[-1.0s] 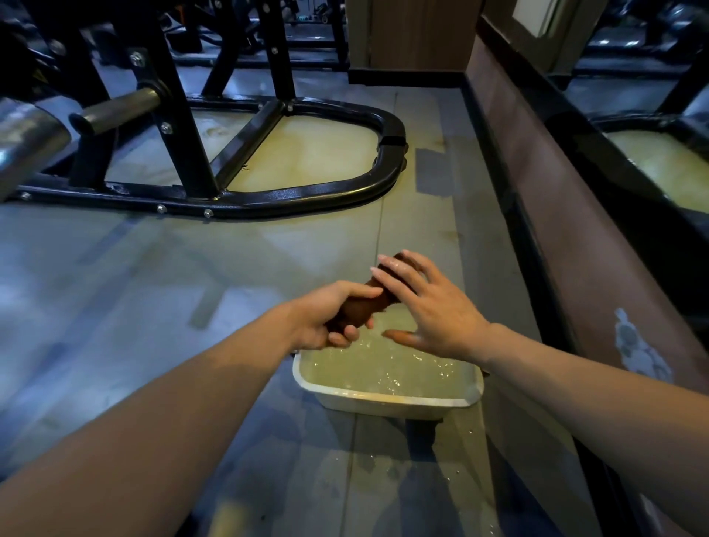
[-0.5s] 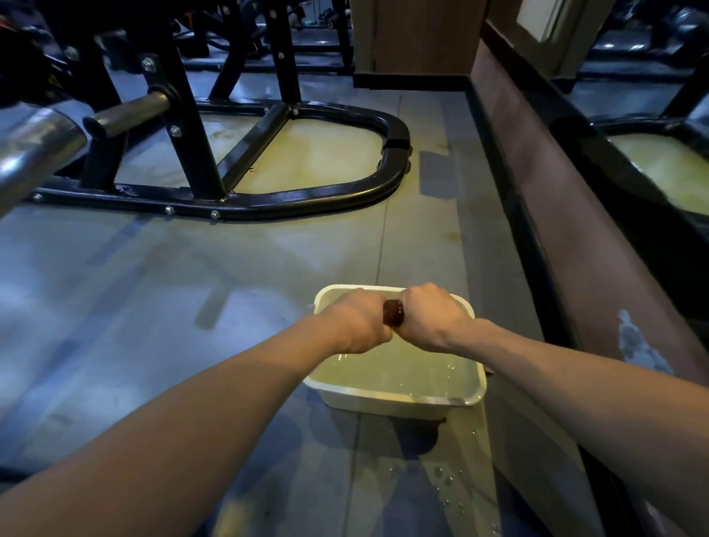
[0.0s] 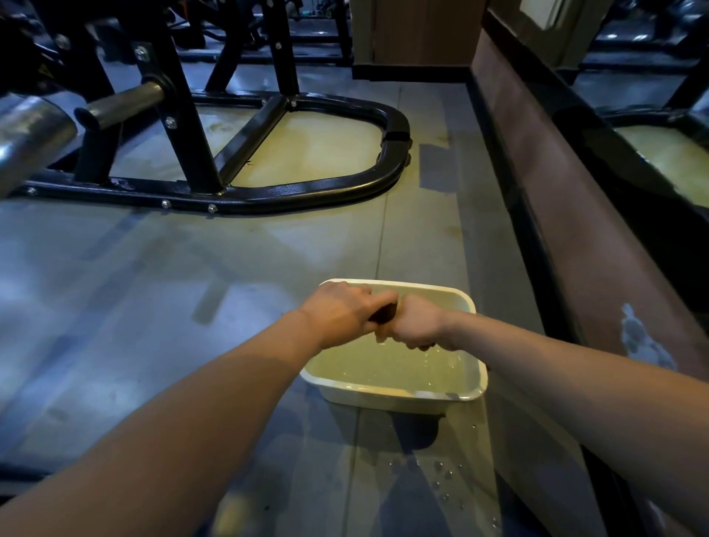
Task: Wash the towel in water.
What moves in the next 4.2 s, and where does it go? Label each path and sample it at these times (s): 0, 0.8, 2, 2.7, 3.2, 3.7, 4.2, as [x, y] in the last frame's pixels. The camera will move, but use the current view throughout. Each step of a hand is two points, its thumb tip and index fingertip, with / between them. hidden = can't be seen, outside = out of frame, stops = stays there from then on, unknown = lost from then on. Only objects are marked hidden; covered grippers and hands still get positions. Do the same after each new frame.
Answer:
brown towel: [384, 313] [386, 311] [365, 286] [350, 286] [379, 360] [390, 395] [376, 395]
left hand: [385, 318]/[397, 293] [387, 331]/[382, 326] [344, 263]/[347, 262] [335, 240]/[353, 252] [351, 357]/[359, 363] [364, 368]/[347, 345] [358, 391]/[349, 367]
right hand: [382, 339]/[385, 338] [387, 314]/[389, 305] [358, 296]/[358, 293] [351, 248]/[358, 264] [403, 318]/[397, 330] [412, 349]/[405, 359] [392, 409]/[392, 376]

